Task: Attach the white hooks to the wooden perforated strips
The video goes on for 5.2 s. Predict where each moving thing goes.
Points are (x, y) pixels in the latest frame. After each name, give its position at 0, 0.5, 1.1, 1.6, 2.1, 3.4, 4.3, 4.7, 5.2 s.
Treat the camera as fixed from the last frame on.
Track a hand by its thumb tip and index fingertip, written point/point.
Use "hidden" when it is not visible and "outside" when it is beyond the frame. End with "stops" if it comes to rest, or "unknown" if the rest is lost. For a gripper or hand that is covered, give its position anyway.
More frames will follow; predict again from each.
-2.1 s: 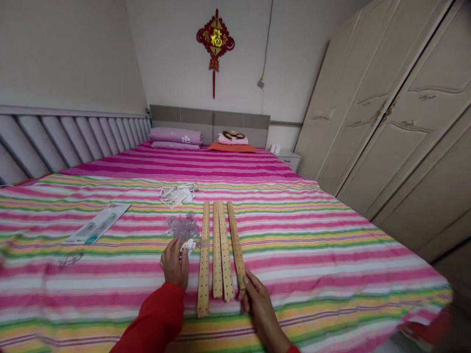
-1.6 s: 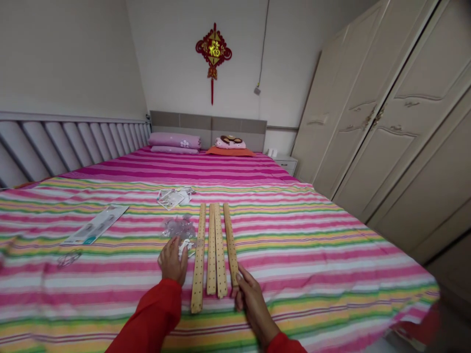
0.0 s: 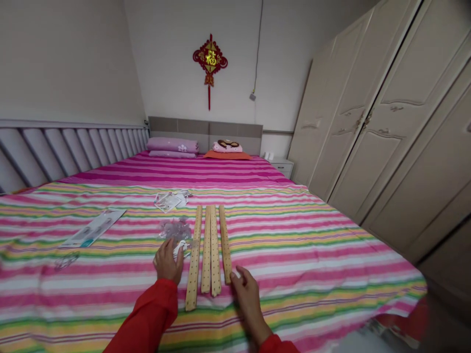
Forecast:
left hand: (179, 247)/(174, 238) (177, 250)/(173, 240) (178, 250)/(176, 243) (178, 250)/(177, 244) (170, 257)/(169, 246) (203, 337)/(204, 342) (179, 255)/(179, 272) (182, 264)/(180, 263) (186, 257)/(182, 262)
right hand: (233, 271)/(235, 265) (221, 250)/(219, 243) (215, 248)/(217, 240) (216, 248)/(218, 240) (222, 255)/(226, 246) (243, 312)/(236, 315) unknown

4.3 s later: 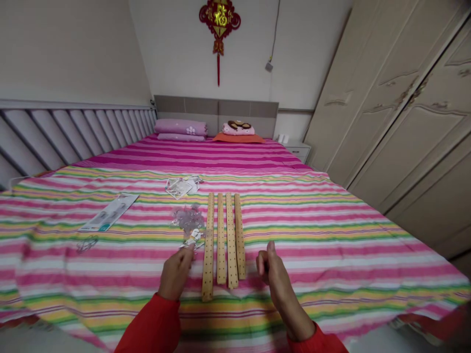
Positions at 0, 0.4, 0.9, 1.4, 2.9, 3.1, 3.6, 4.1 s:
white hook: hidden hidden (201, 244) (238, 263) (245, 266) stops
left hand: (192, 247)/(193, 263) (195, 253)/(193, 250) (200, 249)/(195, 252) (237, 267)/(231, 272) (244, 263)/(243, 259) (243, 262)/(245, 259) (239, 259)/(244, 258) (237, 262)/(243, 259)

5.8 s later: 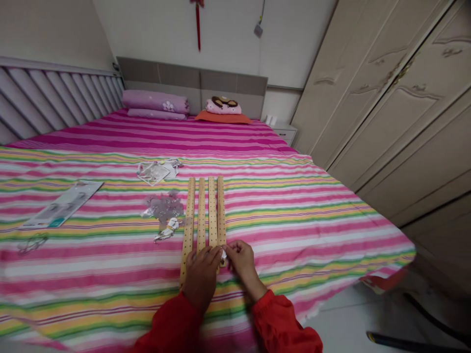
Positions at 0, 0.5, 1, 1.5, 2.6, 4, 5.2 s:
white hook: (223, 257) (224, 262) (226, 260) (234, 266) (230, 257) stops
white hook: hidden hidden hidden hidden (159, 239) (171, 242) (218, 249)
left hand: (210, 261)/(224, 251) (213, 263)/(229, 247) (223, 263)/(231, 248) (230, 265)/(236, 251) (150, 241)/(155, 237) (146, 242)/(145, 240) (217, 247)/(216, 245)
right hand: (225, 242)/(229, 251) (223, 266)/(223, 272) (227, 267)/(226, 273) (234, 269)/(232, 275) (231, 259)/(229, 261) (169, 245)/(175, 236) (225, 241)/(221, 247)

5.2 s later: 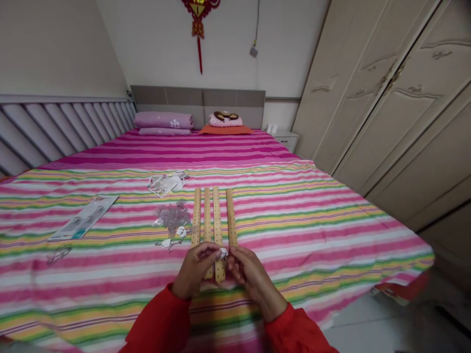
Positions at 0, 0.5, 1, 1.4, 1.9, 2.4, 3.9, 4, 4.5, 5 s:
white hook: (223, 254) (229, 248) (232, 248) stops
left hand: (222, 251)/(221, 250) (226, 248)/(220, 246) (230, 253)/(226, 249) (231, 241)/(231, 239) (234, 246)/(233, 238) (230, 248)/(237, 243) stops
right hand: (229, 246)/(226, 252) (239, 246)/(236, 248) (234, 251)/(235, 250) (240, 241)/(240, 245) (236, 240)/(238, 236) (237, 239)/(236, 238) (238, 243)/(236, 240) (238, 243)/(236, 241) (235, 241)/(236, 241) (234, 241)/(235, 242)

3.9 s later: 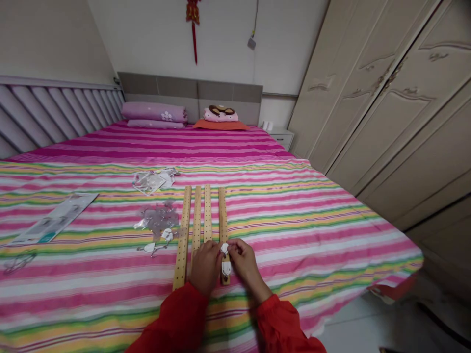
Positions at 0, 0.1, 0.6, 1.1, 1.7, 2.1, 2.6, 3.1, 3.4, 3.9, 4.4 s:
white hook: (149, 247) (149, 247) (149, 247) (149, 247) (149, 250) (148, 248) (218, 241) (226, 230) stops
left hand: (221, 252)/(225, 247) (220, 251)/(225, 247) (220, 252)/(224, 247) (221, 254)/(225, 245) (140, 253)/(141, 247) (146, 252)/(143, 253) (215, 246)/(213, 248) (218, 233)/(221, 228) (217, 237)/(223, 231) stops
right hand: (229, 247)/(227, 244) (229, 247)/(227, 244) (226, 245)/(227, 245) (225, 245)/(226, 245) (229, 241)/(228, 242) (230, 242)/(230, 244) (221, 242)/(221, 243) (229, 229)/(231, 231) (225, 229)/(228, 231) stops

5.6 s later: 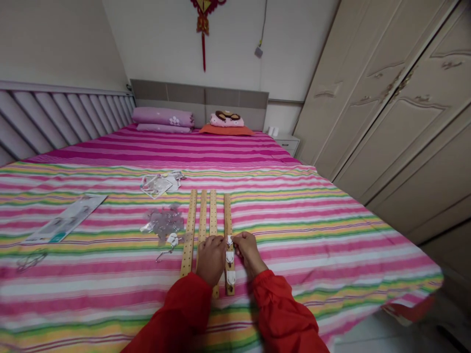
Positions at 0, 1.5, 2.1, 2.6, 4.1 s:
white hook: (166, 253) (196, 256) (226, 248) (229, 226) (229, 226)
left hand: (224, 248)/(230, 239) (197, 260)/(196, 262) (230, 255)/(225, 255) (229, 227)/(229, 220) (226, 227)/(228, 224)
right hand: (231, 235)/(237, 239) (223, 252)/(223, 248) (231, 244)/(231, 244) (232, 222)/(233, 222) (231, 221)/(231, 222)

